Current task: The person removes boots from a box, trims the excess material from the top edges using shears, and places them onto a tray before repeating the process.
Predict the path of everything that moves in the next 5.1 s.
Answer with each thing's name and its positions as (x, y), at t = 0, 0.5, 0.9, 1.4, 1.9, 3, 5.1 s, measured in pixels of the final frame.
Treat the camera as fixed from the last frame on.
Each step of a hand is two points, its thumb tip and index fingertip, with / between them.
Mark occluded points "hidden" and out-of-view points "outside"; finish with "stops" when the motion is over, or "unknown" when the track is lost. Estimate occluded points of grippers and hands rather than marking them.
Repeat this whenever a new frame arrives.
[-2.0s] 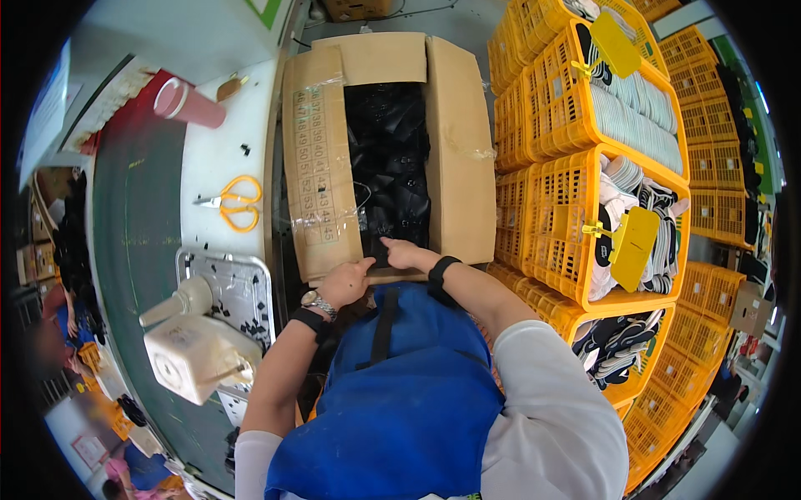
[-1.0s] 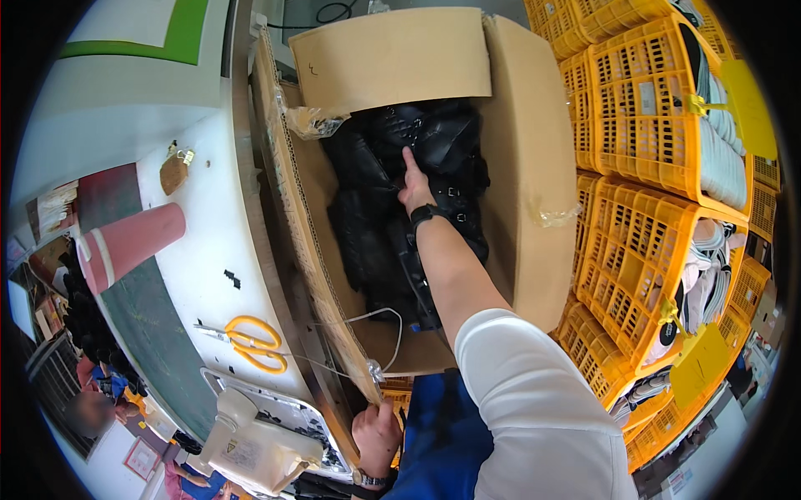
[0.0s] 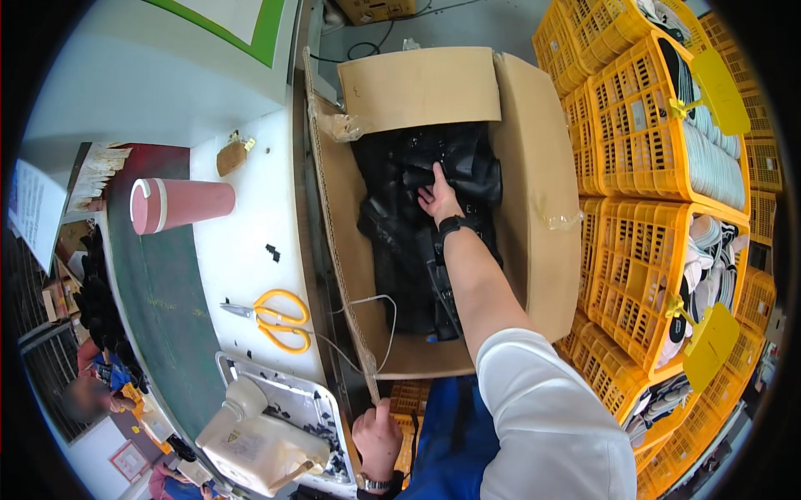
yellow-handled shears: (269, 319) (269, 319) (269, 319) (269, 319) (269, 319) (269, 319) (274, 303)
bunch of black boot uppers: (448, 162) (452, 150) (452, 152) (456, 142) (484, 220) (370, 491) outside
cardboard box with flaps: (433, 219) (435, 213) (432, 214) (438, 212) (445, 219) (459, 213) (459, 213)
left hand: (387, 419)/(386, 403) (399, 414)/(398, 406) (402, 417)/(400, 408) (408, 422)/(406, 403) (394, 403)/(392, 388) outside/(364, 448) outside
right hand: (435, 160)/(429, 179) (446, 143)/(431, 147) (436, 186)/(440, 196) (440, 128)/(447, 138) (477, 240)/(484, 220) (407, 486)/(393, 459) (308, 303)/(277, 282)

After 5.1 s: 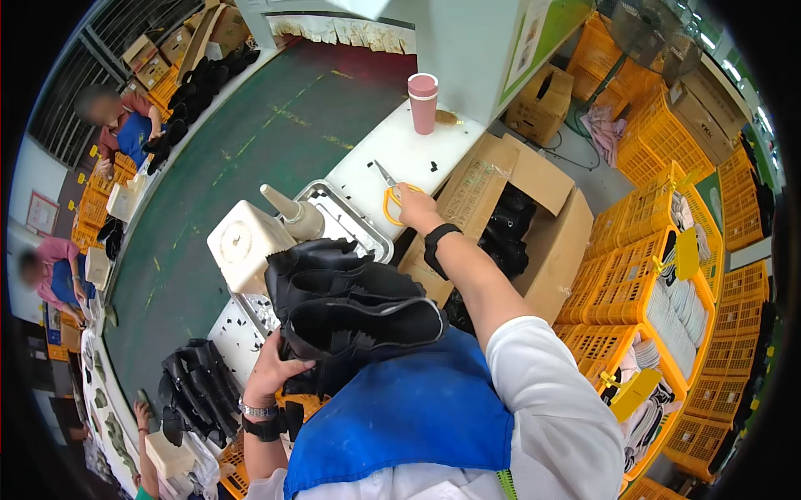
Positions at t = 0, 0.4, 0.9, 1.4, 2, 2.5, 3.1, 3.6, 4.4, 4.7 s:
yellow-handled shears: (393, 192) (548, 262) (555, 359) (532, 357) (524, 357) (520, 358) (518, 360) (517, 360) (547, 349) (532, 365)
bunch of black boot uppers: (344, 312) (406, 272) (455, 272) (448, 273) (449, 275) (452, 277) stops
left hand: (314, 366)/(302, 325) (369, 308)/(367, 271) (419, 293)/(422, 261) (409, 294)/(411, 264) (412, 295)/(416, 263) (414, 296)/(417, 264) (416, 296)/(420, 266) (419, 296)/(421, 266) (403, 301)/(424, 254) (398, 302)/(420, 253)
right hand: (406, 212)/(400, 187) (523, 271)/(536, 244) (543, 368)/(545, 336) (520, 367)/(517, 336) (510, 368)/(509, 341) (508, 365)/(510, 336) (505, 366)/(509, 336) (505, 364)/(509, 335) (540, 349)/(545, 324) (526, 366)/(525, 340)

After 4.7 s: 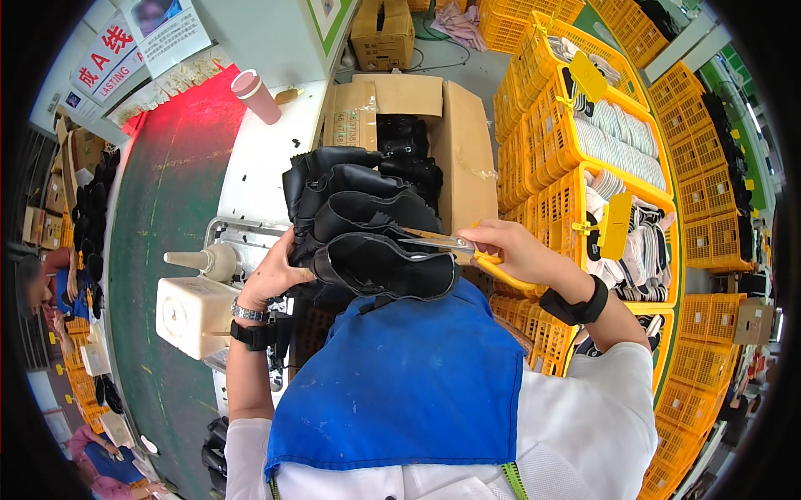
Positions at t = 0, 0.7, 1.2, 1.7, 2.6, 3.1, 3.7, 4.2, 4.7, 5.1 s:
yellow-handled shears: (477, 256) (455, 264) (452, 267) (452, 269) (457, 268) (470, 263) (461, 262) (449, 199) (433, 194) (436, 199)
bunch of black boot uppers: (359, 225) (361, 231) (362, 235) (365, 237) (368, 238) (368, 239) (368, 240) (371, 247) (379, 252) (381, 251)
left hand: (319, 278)/(314, 223) (317, 280)/(315, 231) (318, 284)/(316, 236) (321, 287)/(318, 238) (324, 287)/(322, 239) (324, 288)/(322, 236) (323, 290)/(322, 238) (321, 292)/(328, 239) (328, 288)/(344, 238) (332, 286)/(350, 233)
right hand: (476, 261)/(454, 238) (454, 276)/(441, 258) (451, 280)/(444, 263) (447, 288)/(441, 266) (453, 290)/(442, 273) (468, 278)/(451, 256) (462, 274)/(449, 258) (457, 212)/(436, 188) (443, 195)/(415, 186) (447, 203)/(421, 193)

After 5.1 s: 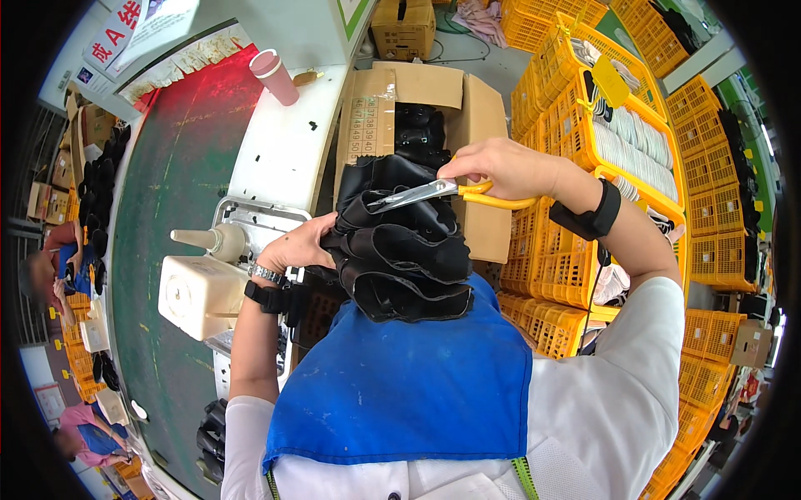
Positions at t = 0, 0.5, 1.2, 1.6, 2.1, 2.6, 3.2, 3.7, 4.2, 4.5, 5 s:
yellow-handled shears: (457, 190) (461, 208) (460, 208) (467, 210) (464, 214) (471, 200) (465, 161) (456, 158) (464, 170) (487, 105) (364, 115)
bunch of black boot uppers: (396, 239) (395, 242) (396, 242) (395, 239) (397, 241) (398, 240) (400, 246) (396, 248) (399, 252) (384, 241) (181, 357)
left hand: (343, 271)/(365, 219) (343, 274)/(362, 225) (342, 275)/(363, 230) (341, 275)/(364, 228) (341, 275)/(363, 228) (342, 275)/(362, 227) (342, 274)/(360, 223) (340, 273)/(359, 219) (342, 276)/(361, 220) (340, 274)/(349, 217) (217, 387)/(202, 359)
right hand: (468, 195)/(442, 183) (470, 218)/(455, 205) (468, 219)/(455, 201) (476, 222)/(462, 208) (470, 224)/(453, 203) (475, 207)/(468, 187) (471, 169)/(447, 149) (470, 164)/(441, 150) (476, 179)/(456, 164) (482, 126)/(484, 106) (360, 128)/(355, 113)

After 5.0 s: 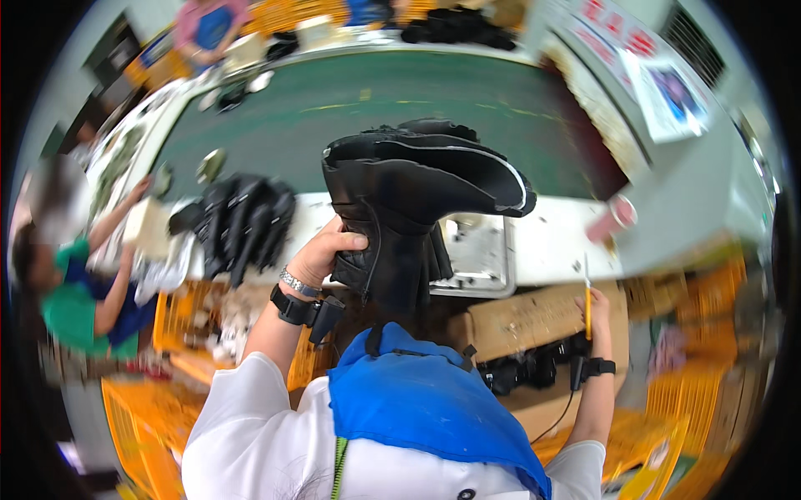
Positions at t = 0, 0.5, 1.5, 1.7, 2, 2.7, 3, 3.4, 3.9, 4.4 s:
yellow-handled shears: (588, 304) (548, 248) stops
bunch of black boot uppers: (407, 212) (239, 196) (293, 215) (291, 208) (300, 214) (305, 227) (298, 224) (289, 221) stops
left hand: (361, 242)/(375, 212) (253, 235)/(222, 227) (302, 238)/(272, 214) (307, 241)/(276, 206) (258, 226)/(234, 209) (224, 231)/(202, 226) (219, 228)/(195, 229) (218, 230)/(200, 236) (107, 211)/(89, 185) (145, 258)/(107, 205)
right hand: (575, 300)/(585, 290) (550, 252)/(563, 235) (347, 203)/(352, 209) (347, 208)/(343, 213) (351, 202)/(347, 212) (350, 207)/(345, 214) (342, 204)/(339, 208) (352, 204)/(352, 211) (426, 81)/(423, 50) (689, 178)/(684, 134)

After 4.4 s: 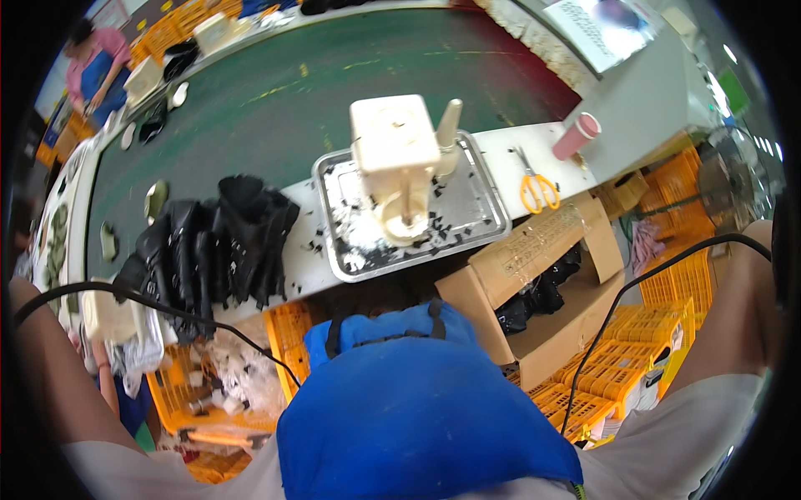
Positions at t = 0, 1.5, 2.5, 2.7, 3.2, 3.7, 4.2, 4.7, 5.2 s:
bunch of black boot uppers: hidden (509, 261) (479, 262) (482, 258) (568, 288) (630, 324) (612, 264) (642, 254) (617, 249)
cardboard box with flaps: (538, 290) (545, 280) (539, 274) (539, 274) (554, 279) (596, 284) stops
left hand: (114, 351)/(39, 297) (461, 304)/(463, 276) (464, 312)/(461, 296) (467, 313)/(462, 299) (468, 302)/(472, 275) (579, 315)/(597, 247) (560, 270)/(567, 228) (564, 280)/(601, 254) (567, 284)/(577, 237)
right hand: (706, 101)/(691, 65) (544, 284)/(542, 283) (472, 270)/(475, 281) (477, 255)/(472, 275) (552, 294)/(542, 295) (617, 335)/(615, 315) (556, 258)/(556, 245) (590, 274)/(585, 252) (568, 296)/(572, 259)

